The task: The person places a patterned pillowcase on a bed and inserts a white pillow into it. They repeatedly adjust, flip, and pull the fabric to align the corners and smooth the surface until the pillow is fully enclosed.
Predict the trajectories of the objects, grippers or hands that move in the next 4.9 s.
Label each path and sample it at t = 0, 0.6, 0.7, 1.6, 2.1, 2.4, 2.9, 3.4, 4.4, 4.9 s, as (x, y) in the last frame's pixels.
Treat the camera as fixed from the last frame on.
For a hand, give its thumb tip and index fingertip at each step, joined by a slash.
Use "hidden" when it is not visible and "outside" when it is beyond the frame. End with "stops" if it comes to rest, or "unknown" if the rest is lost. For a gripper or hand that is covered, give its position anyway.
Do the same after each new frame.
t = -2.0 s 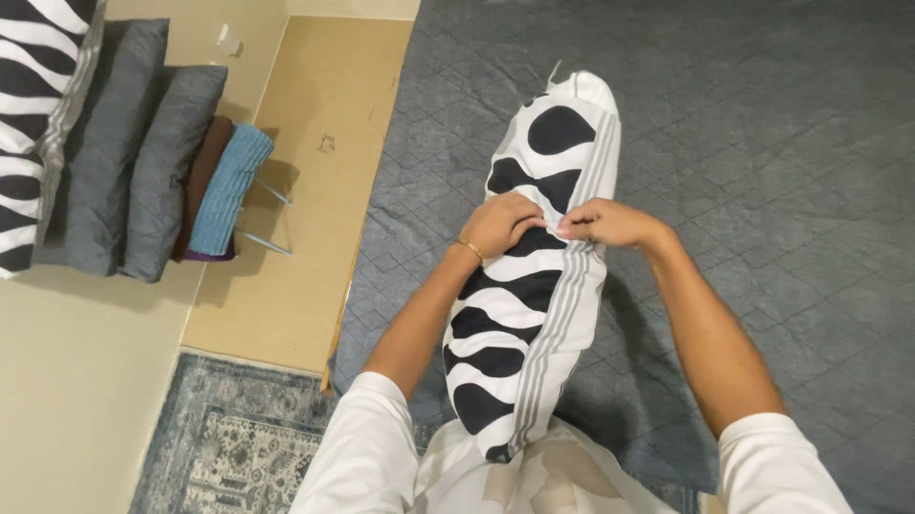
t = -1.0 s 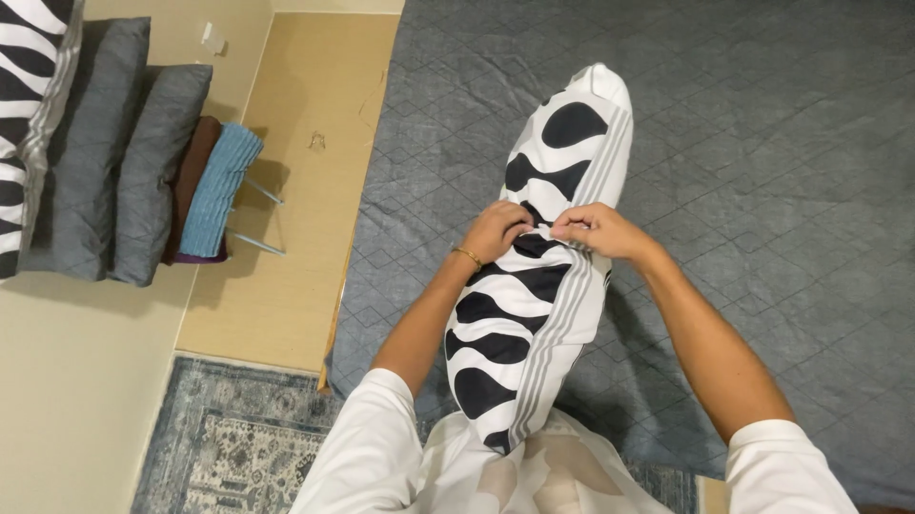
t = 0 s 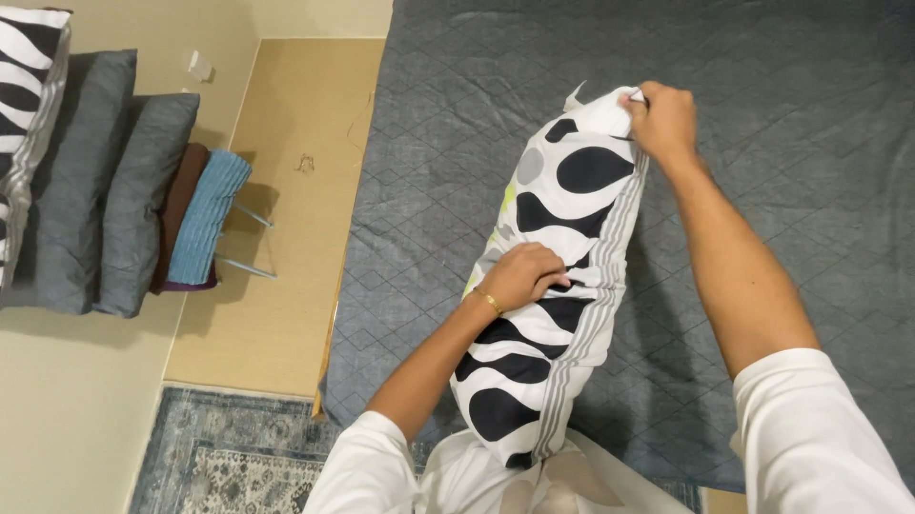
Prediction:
patterned pillowcase: (550, 278) (546, 281) (550, 279) (569, 292) (556, 276) (526, 284) (525, 279) (532, 284) (536, 299) (535, 302)
white pillow: (606, 114) (607, 107) (608, 96) (668, 136) (645, 136) (587, 152) (605, 153) (617, 160) (573, 155) (562, 155)
left hand: (565, 276)/(555, 277) (542, 274)/(534, 277) (541, 268)/(534, 269) (510, 266)/(487, 275) (502, 290)/(502, 298) (482, 288)/(477, 300) (463, 285)/(460, 300) (487, 238)/(482, 240) (512, 301)/(514, 301) (501, 270)/(492, 249)
right hand: (629, 99)/(638, 107) (633, 95)/(650, 82) (611, 128)/(631, 130) (622, 207)/(625, 202) (641, 210)/(643, 206) (552, 264)/(556, 240) (561, 280)/(559, 286) (535, 255)/(534, 253) (525, 259)/(519, 256) (521, 249)/(517, 248)

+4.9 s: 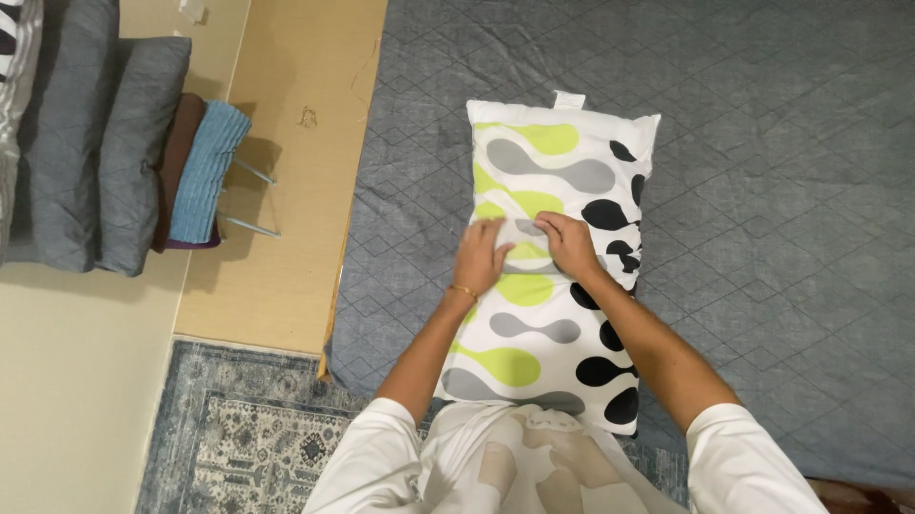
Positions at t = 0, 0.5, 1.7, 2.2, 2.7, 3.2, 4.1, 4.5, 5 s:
patterned pillowcase: (548, 278) (547, 279) (546, 295) (548, 298) (544, 305) (543, 299) (542, 311) stops
white pillow: (586, 121) (553, 125) (587, 137) (559, 141) (564, 145) (560, 138) (575, 153) (556, 154) (567, 147)
left hand: (513, 244)/(505, 221) (510, 247)/(512, 249) (504, 224)/(503, 214) (506, 230)/(508, 231) (499, 224)/(496, 215) (507, 220)/(503, 219) (531, 224)/(510, 222) (466, 215)/(472, 203) (501, 213)/(514, 202)
right hand: (535, 223)/(531, 222) (549, 241)/(546, 230) (536, 262)/(546, 268) (557, 225)/(559, 209) (551, 241)/(546, 243) (590, 221)/(584, 192) (589, 237)/(596, 238) (552, 244)/(563, 240) (536, 183)/(549, 182)

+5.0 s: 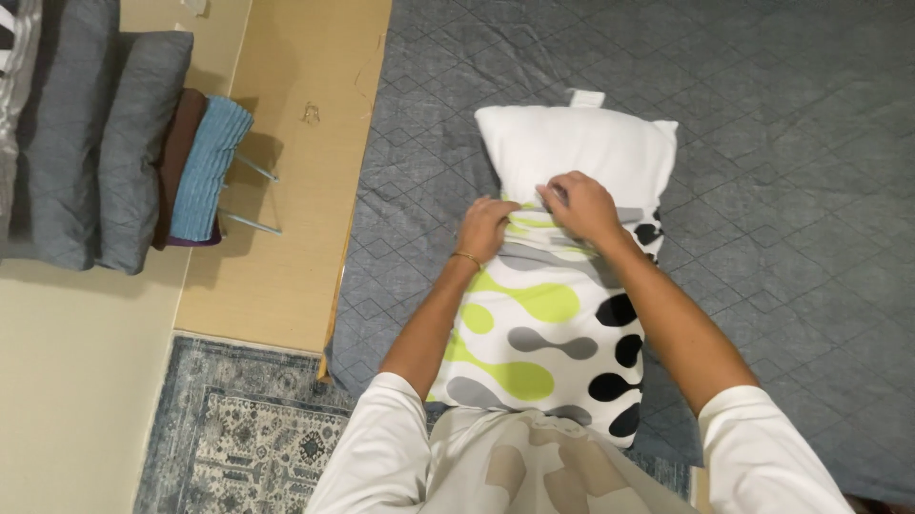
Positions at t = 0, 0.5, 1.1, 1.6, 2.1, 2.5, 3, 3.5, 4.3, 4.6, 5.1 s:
patterned pillowcase: (548, 317) (552, 312) (574, 293) (602, 252) (582, 251) (578, 278) (564, 263) (496, 214) (471, 226) (473, 226) (477, 243)
white pillow: (575, 154) (623, 129) (645, 71) (741, 20) (753, 61) (738, 54) (740, 67) (682, 29) (605, 133) (609, 141) (599, 136)
left hand: (506, 220)/(519, 208) (541, 212)/(541, 195) (552, 218)/(538, 217) (525, 262)/(517, 266) (573, 224)/(561, 208) (556, 293)/(534, 285) (528, 208)/(515, 215) (489, 165)/(470, 193) (487, 210)/(462, 221) (494, 254)/(489, 256) (542, 271)/(529, 281)
right hand: (543, 191)/(556, 190) (589, 140)/(606, 160) (679, 76)/(675, 110) (818, 32)/(810, 22) (739, 28)/(729, 66) (811, 41)/(798, 38) (735, 47)/(731, 75) (756, 30)/(733, 51) (568, 217)/(571, 219) (533, 202)/(553, 214) (560, 175)/(561, 186)

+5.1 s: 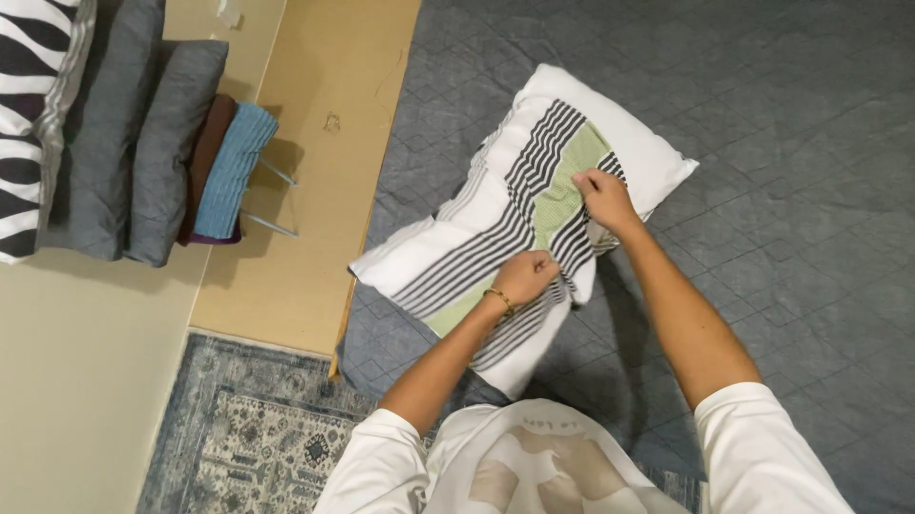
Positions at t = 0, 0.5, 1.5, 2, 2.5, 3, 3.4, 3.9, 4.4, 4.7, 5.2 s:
patterned pillowcase: (493, 243) (559, 309) (554, 324) (569, 338) (569, 333) (555, 320) (562, 317) (559, 350) (552, 339) (556, 304) (564, 270)
white pillow: (618, 140) (576, 163) (551, 178) (556, 186) (575, 169) (565, 168) (572, 171) (576, 195) (570, 188) (595, 142) (609, 84)
left hand: (557, 271)/(545, 281) (521, 258)/(518, 237) (502, 280)/(502, 270) (552, 327)/(550, 315) (539, 331)/(543, 321) (535, 302)/(536, 275) (552, 289)/(550, 280) (571, 348)/(582, 336) (565, 333)/(561, 309) (498, 277)/(485, 276) (497, 258)/(489, 273)
right hand: (577, 178)/(578, 190) (587, 262)/(595, 268) (579, 291)/(580, 296) (527, 235)/(533, 225) (560, 160)/(572, 174) (635, 245)/(625, 239) (631, 281)/(625, 278) (591, 250)/(594, 249) (546, 211)/(554, 222) (608, 171)/(605, 189) (690, 126)/(683, 134)

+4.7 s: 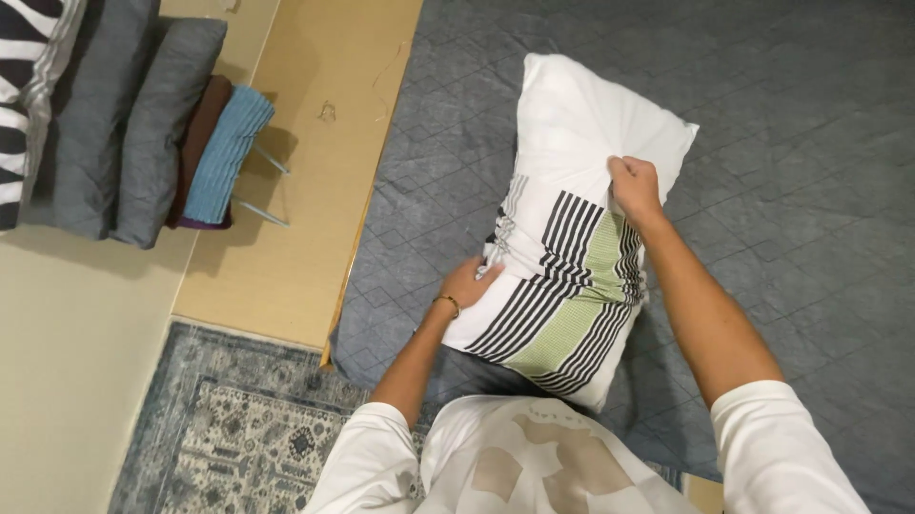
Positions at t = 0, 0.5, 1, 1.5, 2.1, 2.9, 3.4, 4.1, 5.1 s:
patterned pillowcase: (555, 293) (566, 257) (525, 243) (526, 242) (528, 237) (533, 245) (529, 246) (529, 251) (531, 257)
white pillow: (598, 136) (613, 80) (637, 137) (644, 142) (648, 145) (653, 149) (650, 152) (655, 161) (661, 176)
left hand: (499, 265)/(485, 264) (502, 244)/(492, 259) (512, 230)/(509, 223) (554, 311)/(549, 313) (568, 290)/(561, 287) (568, 302)/(564, 301) (585, 290)/(585, 289) (587, 290)/(585, 291) (587, 290)/(593, 287)
right hand: (609, 164)/(606, 182) (690, 124)/(682, 131) (597, 181)/(596, 183) (598, 287)/(617, 290) (585, 303)/(582, 305) (593, 299)/(591, 305) (603, 307)/(601, 303) (602, 312)/(599, 313) (610, 306)/(611, 294)

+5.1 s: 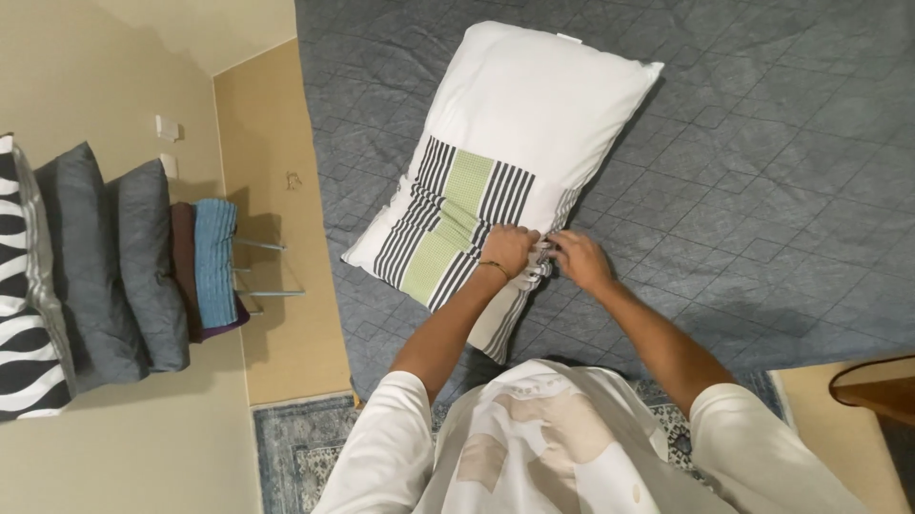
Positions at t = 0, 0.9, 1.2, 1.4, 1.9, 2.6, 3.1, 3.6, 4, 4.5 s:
patterned pillowcase: (460, 240) (446, 252) (444, 268) (452, 265) (457, 251) (430, 231) (442, 235) (438, 236) stops
white pillow: (540, 107) (523, 116) (523, 107) (538, 103) (531, 77) (495, 91) (504, 92) (495, 95) stops
left hand: (528, 245)/(535, 239) (468, 224)/(459, 221) (552, 287)/(543, 287) (546, 301)/(546, 293) (385, 208)/(384, 201) (473, 287)/(475, 286) (440, 250)/(437, 248) (439, 227)/(426, 236) (440, 229)/(436, 222) (444, 199)/(442, 201)
right hand: (550, 253)/(549, 240) (512, 234)/(519, 229) (451, 190)/(467, 157) (481, 175)/(496, 154) (458, 115)/(459, 117) (516, 197)/(520, 189) (484, 224)/(497, 215) (494, 216)/(500, 216) stops

